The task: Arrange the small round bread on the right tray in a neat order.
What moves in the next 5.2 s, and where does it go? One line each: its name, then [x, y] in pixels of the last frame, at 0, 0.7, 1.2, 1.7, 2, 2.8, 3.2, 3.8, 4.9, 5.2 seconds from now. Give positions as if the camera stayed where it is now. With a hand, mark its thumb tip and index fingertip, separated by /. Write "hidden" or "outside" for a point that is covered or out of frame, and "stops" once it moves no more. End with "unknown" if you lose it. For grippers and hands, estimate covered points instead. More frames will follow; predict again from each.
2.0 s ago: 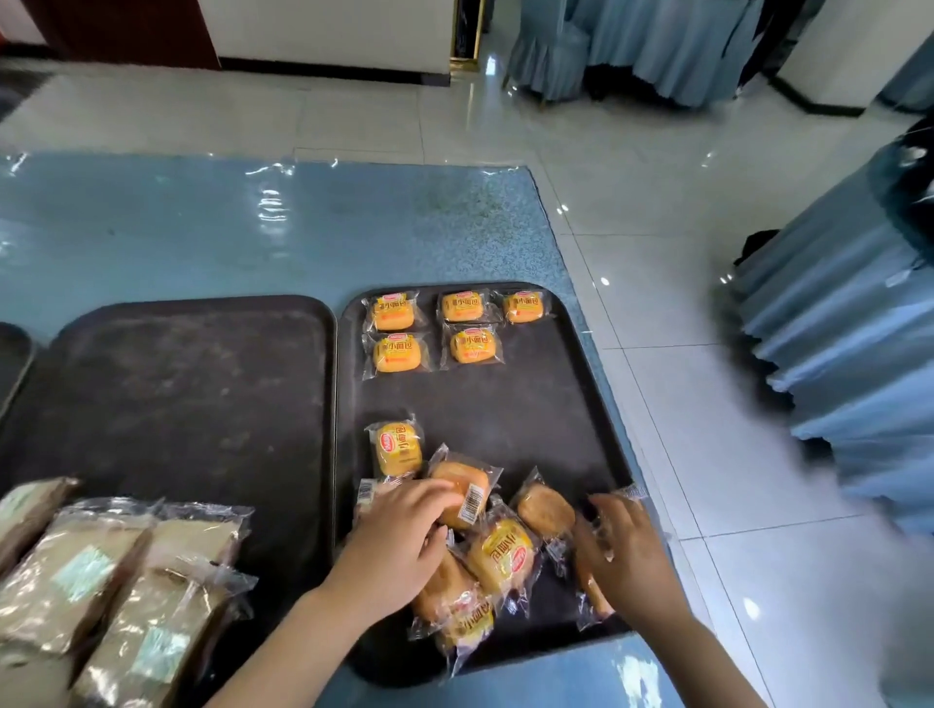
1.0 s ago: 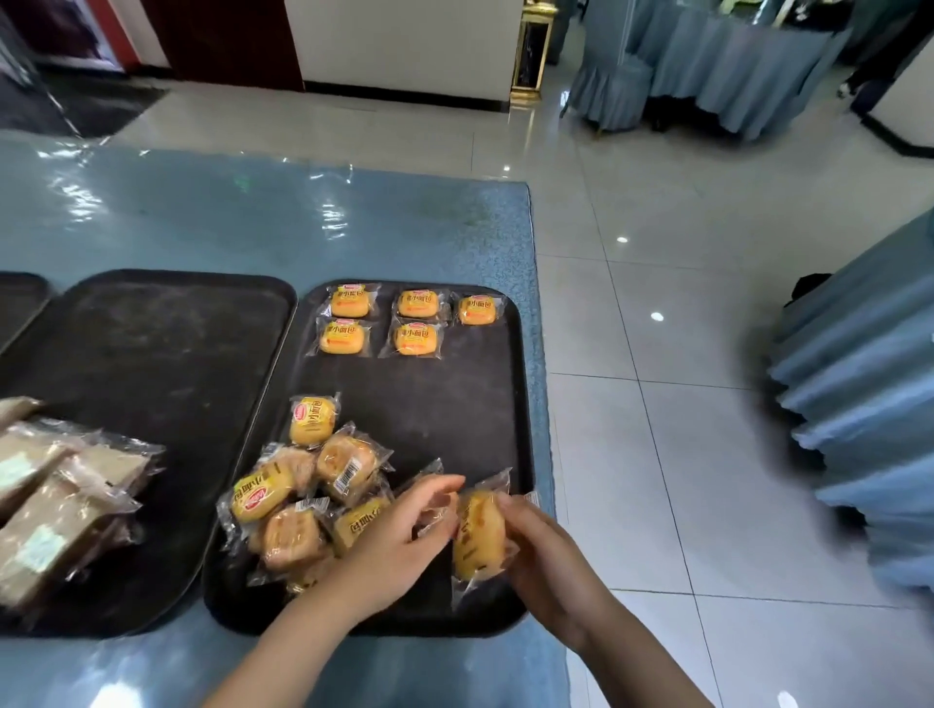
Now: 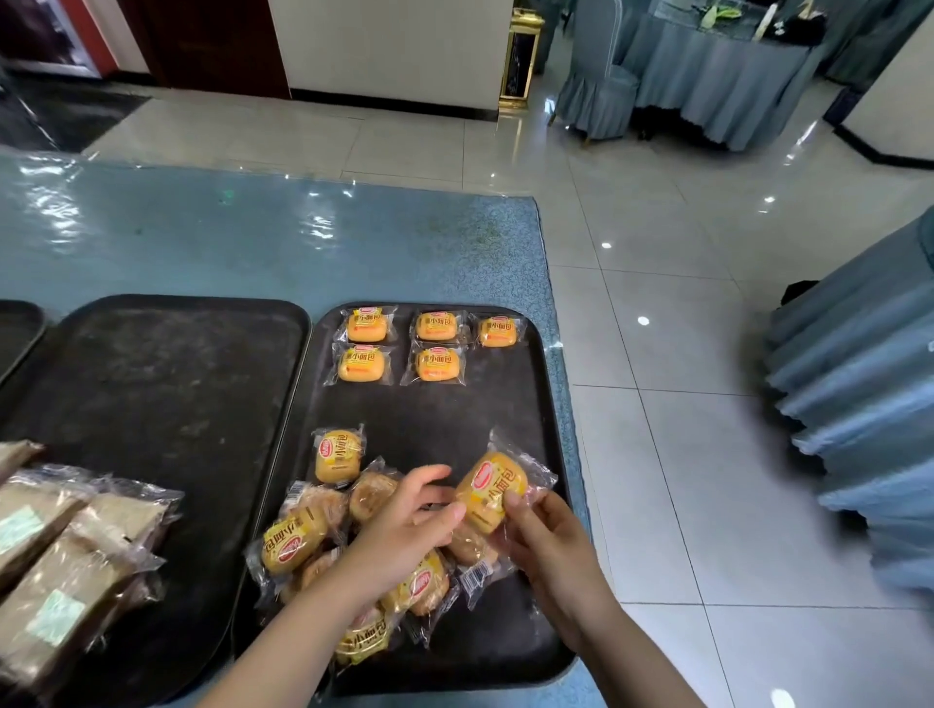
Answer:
small wrapped round bread: [492, 489] [484, 459] [511, 371] [504, 365] stops
small wrapped round bread: [555, 562] [555, 562] [555, 562] [555, 562] [555, 562] [560, 573] [507, 518] [501, 503] [508, 416] [508, 419]
left hand: [465, 505]/[456, 466] [443, 451]/[455, 428] [429, 446]/[436, 424] [420, 453]/[427, 430] [413, 469]/[423, 451] [449, 533]/[467, 510] [484, 527]/[489, 511] [478, 505]/[481, 488] [496, 443]/[498, 391] [469, 475]/[476, 441]
right hand: [504, 497]/[498, 491] [500, 468]/[509, 438] [515, 367]/[530, 371] [520, 382]/[528, 362] [517, 469]/[516, 441] [554, 566]/[557, 532] [514, 536]/[525, 503] [520, 529]/[524, 518] [510, 450]/[523, 401] [524, 506]/[534, 456]

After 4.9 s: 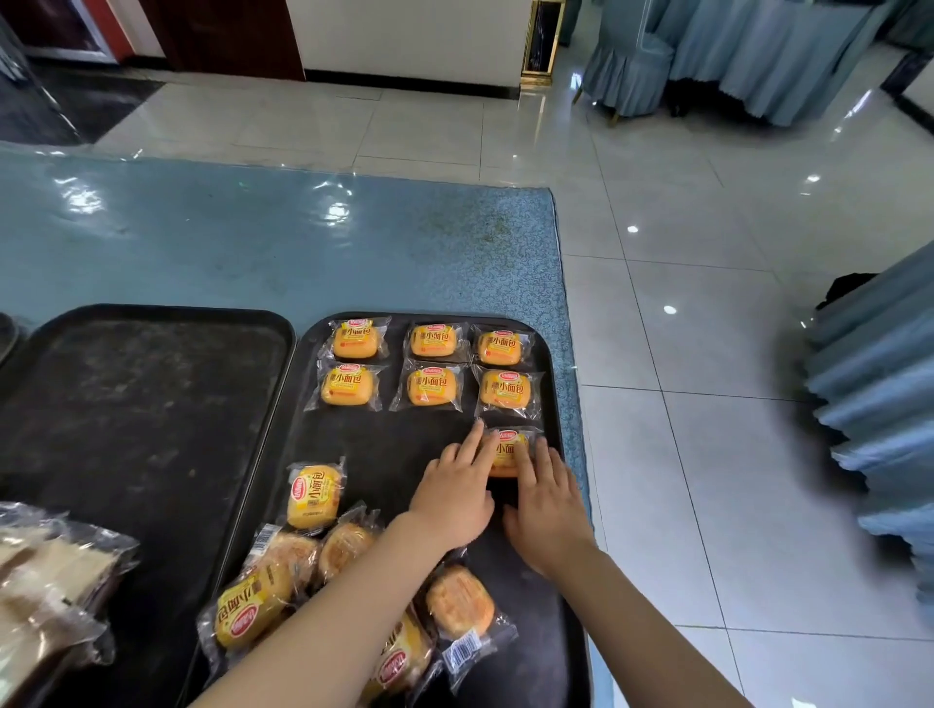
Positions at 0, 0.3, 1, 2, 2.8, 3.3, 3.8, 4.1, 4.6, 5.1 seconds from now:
small wrapped round bread: [460, 603] [460, 603] [454, 597] [458, 532] [425, 451] [425, 444] [420, 442] [419, 442] [415, 445] [418, 451]
small wrapped round bread: [314, 495] [314, 495] [314, 495] [314, 495] [314, 495] [314, 495] [311, 480] [326, 461] [341, 439] [335, 440]
left hand: [491, 486]/[495, 424] [453, 534]/[465, 490] [433, 673]/[440, 595] [449, 522]/[437, 468] [409, 456]/[417, 428] [406, 451]/[413, 413] [337, 492]/[299, 449] [314, 479]/[331, 430] [322, 466]/[347, 421] [375, 451]/[383, 410]
right hand: [507, 494]/[524, 436] [518, 571]/[532, 508] [463, 653]/[471, 592] [452, 549]/[463, 541] [430, 446]/[457, 415] [431, 490]/[441, 428] [400, 495]/[386, 436] [408, 495]/[393, 438] [413, 504]/[393, 453] [403, 599]/[409, 552]

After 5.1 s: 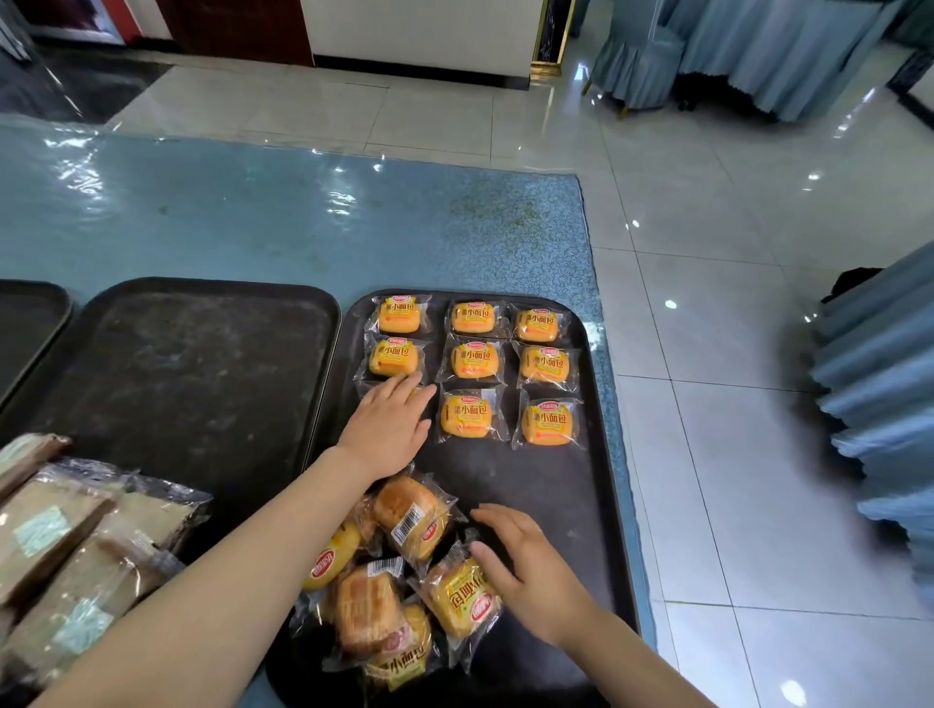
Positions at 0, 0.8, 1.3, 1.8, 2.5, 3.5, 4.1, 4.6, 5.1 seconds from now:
small wrapped round bread: [463, 596] [552, 574] [545, 536] [550, 503] [550, 479] stops
small wrapped round bread: [368, 610] [368, 610] [368, 610] [368, 610] [368, 610] [482, 598] [527, 577] [520, 590] [536, 576]
left hand: [427, 416]/[433, 379] [490, 535]/[495, 510] [475, 546]/[466, 509] [456, 536]/[449, 493] [439, 518]/[436, 478] [440, 539]/[454, 487] [436, 545]/[453, 508] stops
right hand: [470, 544]/[467, 507] [556, 558]/[528, 513] [568, 618]/[541, 560] [539, 568]/[543, 508] [538, 540]/[535, 488] [486, 611]/[489, 566] [564, 626]/[549, 625] [514, 672]/[490, 625] [520, 638]/[510, 578]

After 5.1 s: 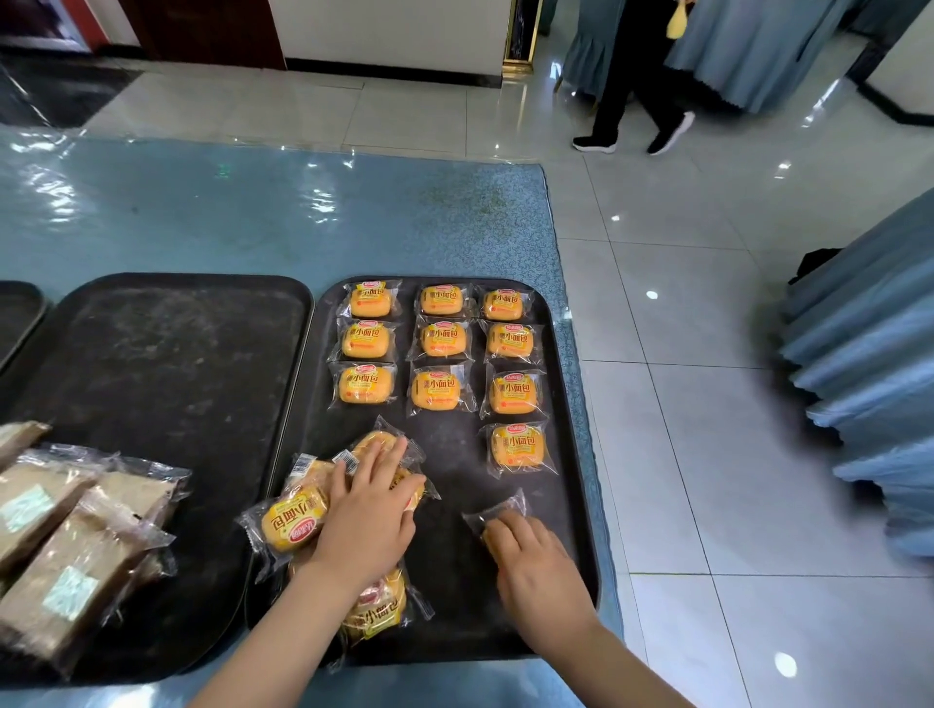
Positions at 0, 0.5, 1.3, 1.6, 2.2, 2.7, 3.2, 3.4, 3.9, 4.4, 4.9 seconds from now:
small wrapped round bread: [504, 528] [531, 535] [536, 518] stops
small wrapped round bread: [410, 489] [410, 489] [399, 519] [390, 526] [431, 496] [434, 476] [432, 441] stops
small wrapped round bread: [374, 603] [374, 603] [374, 603] [374, 603] [374, 603] [374, 603] [374, 603] [374, 603] [383, 610] [418, 562] [429, 525]
small wrapped round bread: [375, 450] [375, 450] [374, 472] [363, 477] [353, 501] hidden hidden hidden [344, 510] stops
small wrapped round bread: hidden hidden [350, 589] [350, 589] [350, 589] [350, 589] [350, 589] [350, 589] [355, 587] [349, 622] [349, 622]
small wrapped round bread: [293, 518] [293, 518] [264, 524] [240, 528] stops
small wrapped round bread: [317, 477] [317, 477] [309, 481] [294, 491] stops
left hand: [409, 508]/[423, 475] [410, 505]/[425, 473] [396, 521]/[413, 476] [376, 511]/[392, 474] [367, 523]/[379, 524] [393, 505]/[423, 459] [408, 495]/[421, 438] [395, 488]/[407, 436] [373, 559]/[390, 521] [362, 577]/[374, 557] [368, 547]/[376, 513]
right hand: [490, 587]/[480, 534] [510, 595]/[504, 545] [485, 556]/[487, 503] [401, 549]/[391, 497] [424, 536]/[406, 508] [446, 579]/[430, 517] [438, 499]/[430, 438] [438, 501]/[427, 444] [402, 641]/[399, 560] [451, 592]/[439, 532] [431, 592]/[433, 536]

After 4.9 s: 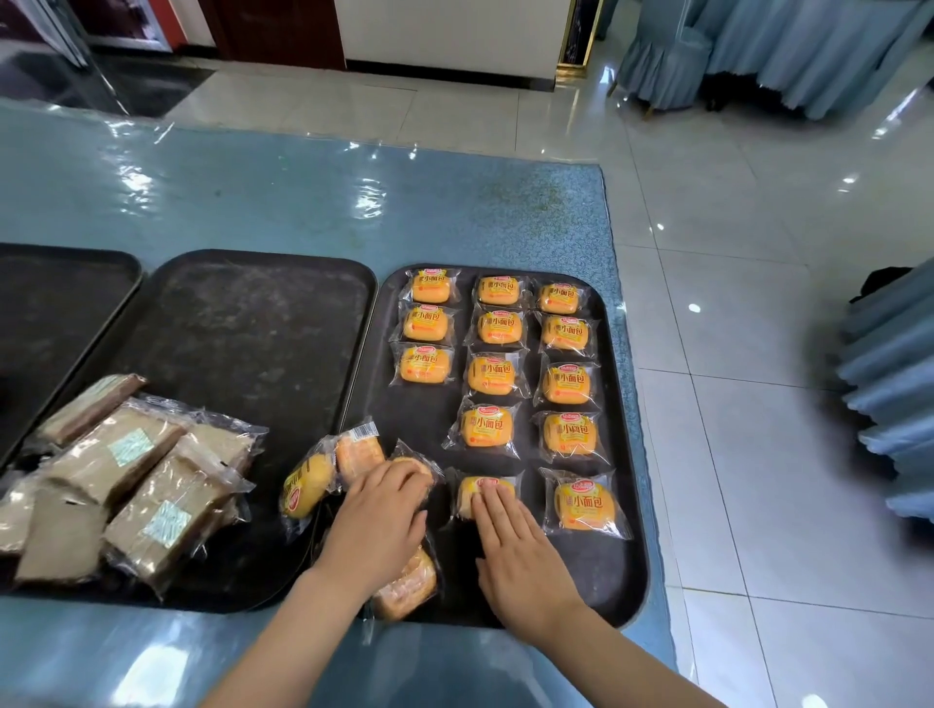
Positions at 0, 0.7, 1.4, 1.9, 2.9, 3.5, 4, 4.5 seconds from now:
small wrapped round bread: [410, 473] [416, 470] [412, 452] [414, 406] stops
small wrapped round bread: [404, 584] [404, 584] [404, 584] [404, 584] [404, 584] [405, 582] [471, 576] [523, 584]
left hand: [426, 511]/[434, 481] [429, 490]/[441, 455] [407, 423]/[411, 417] [390, 406]/[391, 415] [382, 433]/[407, 390] [372, 520]/[398, 509] [417, 578]/[449, 554] [482, 620]/[511, 593]
right hand: [483, 561]/[484, 510] [490, 505]/[480, 454] [428, 434]/[441, 436] [418, 430]/[428, 433] [429, 450]/[427, 430] [384, 620]/[392, 546] [469, 597]/[472, 560] [558, 625]/[542, 565]

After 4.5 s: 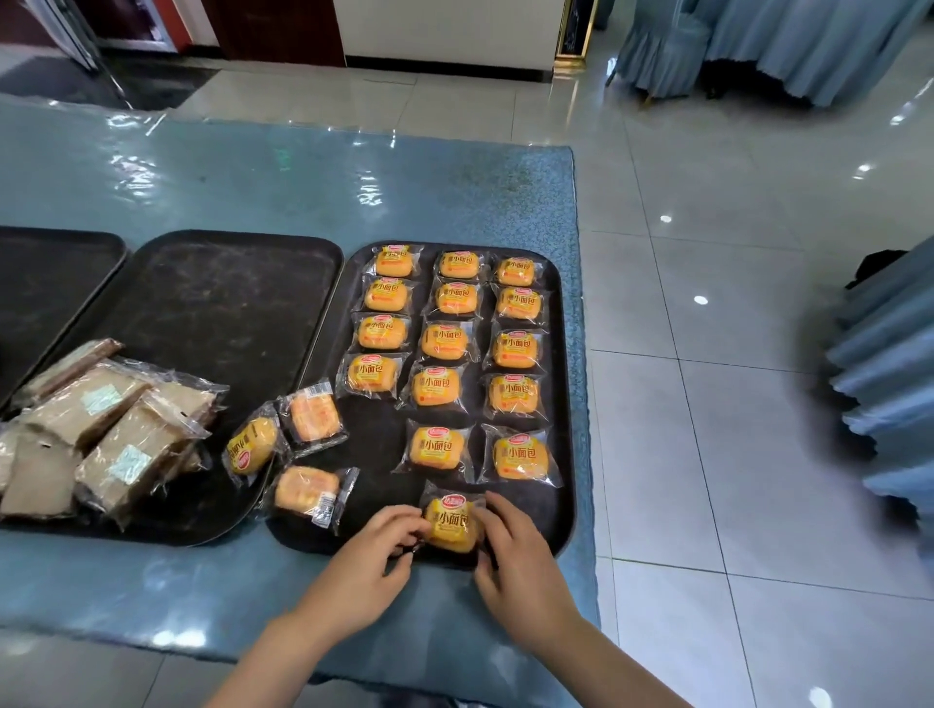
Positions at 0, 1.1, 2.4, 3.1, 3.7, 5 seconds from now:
small wrapped round bread: [452, 521] [522, 518] stops
small wrapped round bread: [306, 491] [306, 491] [295, 488] [301, 505] [314, 497] [416, 510]
left hand: [411, 552]/[438, 528] [455, 508]/[466, 453] [263, 457]/[284, 422] [272, 482]/[298, 463] [300, 486]/[311, 478] [379, 554]/[409, 508]
right hand: [480, 556]/[469, 504] [529, 598]/[522, 532] [314, 499]/[318, 469] [324, 471]/[309, 467] [338, 524]/[328, 483] [429, 572]/[441, 511]

